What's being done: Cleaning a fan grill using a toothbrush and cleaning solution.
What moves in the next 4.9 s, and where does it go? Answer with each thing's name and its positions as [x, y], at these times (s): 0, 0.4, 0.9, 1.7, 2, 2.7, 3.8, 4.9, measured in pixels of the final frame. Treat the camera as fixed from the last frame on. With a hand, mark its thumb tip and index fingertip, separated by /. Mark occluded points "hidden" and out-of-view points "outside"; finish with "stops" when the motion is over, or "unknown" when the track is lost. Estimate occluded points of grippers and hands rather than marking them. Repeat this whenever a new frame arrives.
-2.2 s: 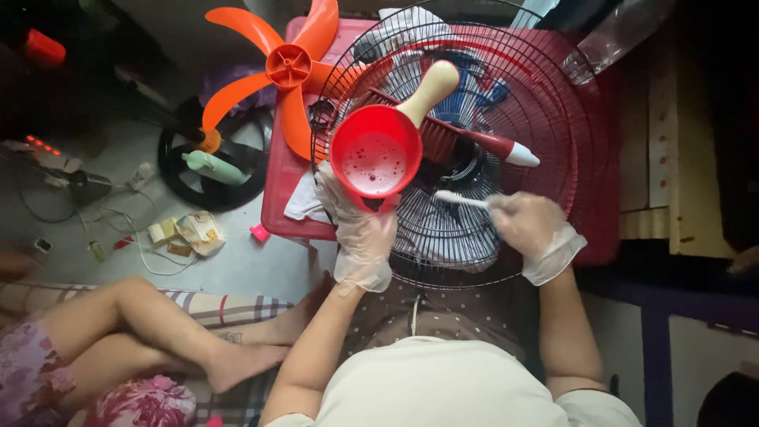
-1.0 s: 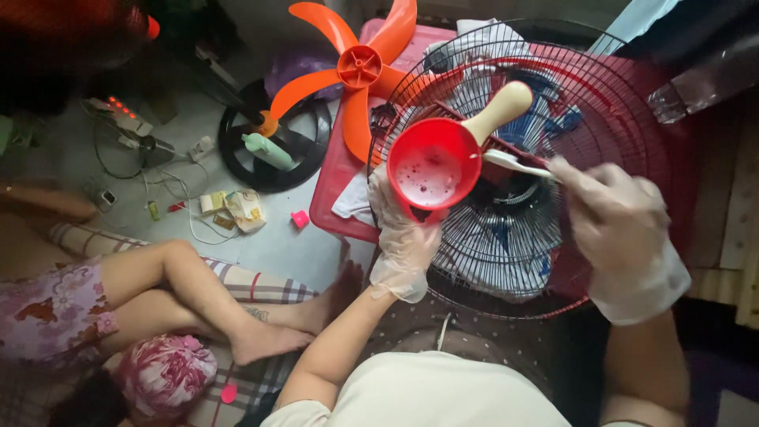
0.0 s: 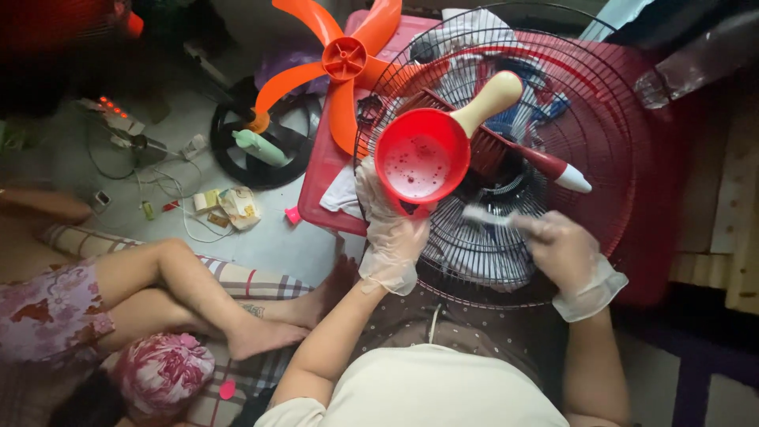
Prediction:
white toothbrush: [498, 219] [497, 219] [512, 228] [505, 233] [519, 205] [506, 222] [514, 197] [504, 206]
red scoop with cream handle: [422, 154] [422, 154] [422, 154] [422, 154] [423, 163] [429, 137] [442, 186] [447, 184]
left hand: [435, 202]/[379, 175] [424, 207]/[403, 203] [442, 194]/[380, 171] [439, 198]/[385, 173] [447, 213]/[389, 185] [403, 159]/[354, 137] [453, 244]/[446, 253] [472, 275]/[452, 275]
right hand: [524, 239]/[517, 232] [532, 234]/[518, 223] [542, 238]/[532, 229] [536, 241]/[524, 231] [554, 214]/[536, 206] [532, 244]/[526, 231] [546, 198]/[538, 188] [542, 215]/[526, 212]

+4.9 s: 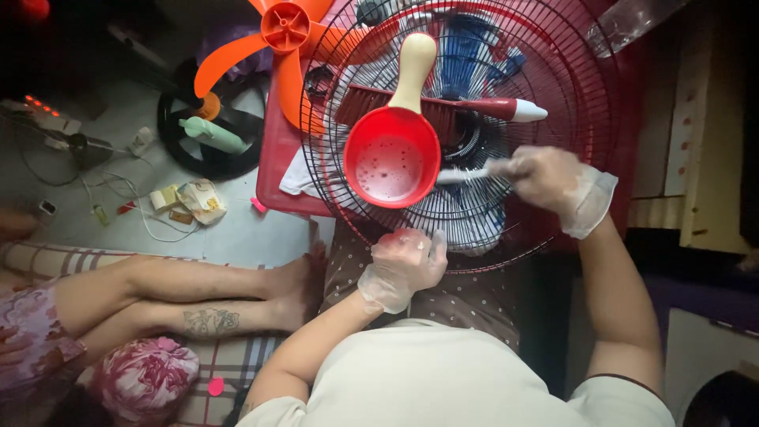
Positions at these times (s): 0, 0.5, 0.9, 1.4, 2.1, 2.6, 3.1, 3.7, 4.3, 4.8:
white toothbrush: [471, 174] [487, 154] hidden hidden [466, 202] [478, 174] [504, 157] [432, 116] [461, 112] [466, 150]
black wire fan grill: [451, 126] [467, 118] stops
black plastic fan lock nut: [319, 81] [319, 81] [319, 81] [319, 81] [319, 81] [319, 81] [306, 40] outside [413, 123] [438, 141]
left hand: [442, 249]/[423, 250] [438, 236]/[421, 244] [448, 242]/[429, 243] [447, 205]/[426, 196] [438, 220]/[418, 191] [290, 83]/[297, 94] [322, 59]/[315, 39] outside [411, 117]/[425, 131] [444, 147]/[445, 131]
right hand: [509, 181]/[493, 178] [532, 165]/[514, 154] [419, 149]/[421, 143] [399, 153]/[417, 155] [510, 192]/[497, 183] [517, 182]/[501, 176] [538, 166]/[529, 159] [477, 102]/[452, 113] [490, 149]/[485, 126] [480, 190]/[476, 167]

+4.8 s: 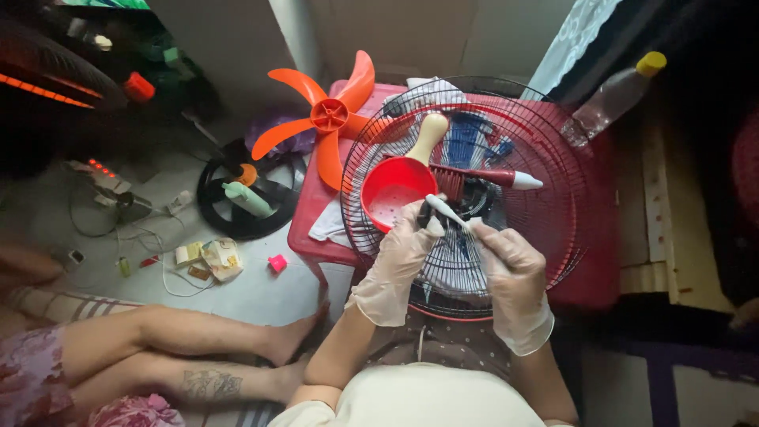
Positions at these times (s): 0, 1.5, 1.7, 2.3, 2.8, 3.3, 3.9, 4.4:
white toothbrush: [454, 217] hidden [425, 192] [461, 246] [468, 239] [465, 237] [460, 216] [476, 205]
black plastic fan lock nut: [432, 212] [448, 273] [446, 268] [440, 251] [442, 245] [437, 241] [432, 237] [412, 225]
left hand: [435, 219]/[435, 207] [450, 262]/[454, 259] [465, 274]/[470, 266] [448, 259]/[448, 244] [444, 253]/[442, 243] [437, 248]/[441, 249] [434, 241]/[439, 243] [408, 225]/[408, 225]
right hand: [467, 248]/[463, 228] [425, 190]/[420, 189] [460, 200]/[441, 183] [480, 269]/[477, 255] [483, 261]/[484, 241] [489, 262]/[485, 242] [480, 244]/[477, 224] [492, 237]/[494, 216]

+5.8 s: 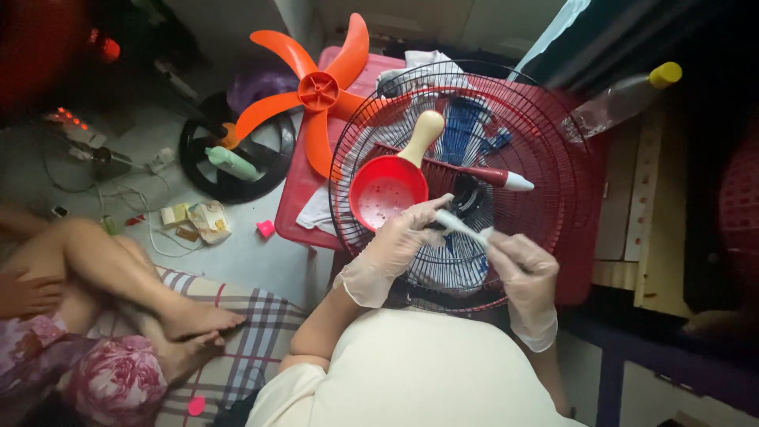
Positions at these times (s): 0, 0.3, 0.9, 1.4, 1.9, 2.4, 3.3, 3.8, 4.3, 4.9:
white toothbrush: [467, 230] [467, 234] [461, 245] [465, 241] [476, 222] [459, 221] [417, 198] [470, 205] [473, 225] [482, 215]
black plastic fan lock nut: [436, 223] [435, 226] hidden hidden [447, 216] [438, 219] [440, 229] [465, 237] [449, 218] [451, 207]
left hand: [445, 240]/[450, 209] [436, 246]/[443, 221] [460, 249]/[454, 229] [458, 249]/[457, 224] [461, 234]/[459, 217] [449, 226]/[447, 216] [460, 253]/[455, 240] [469, 234]/[468, 237] [456, 210]/[454, 209] [471, 218]/[458, 211]
right hand: [484, 246]/[489, 236] [477, 256]/[483, 245] [480, 260]/[482, 251] [483, 262]/[486, 250] [487, 250]/[489, 245] [480, 245]/[477, 232] [446, 200]/[430, 192] [497, 223]/[489, 213] [512, 250]/[498, 225] [495, 235]/[498, 223]

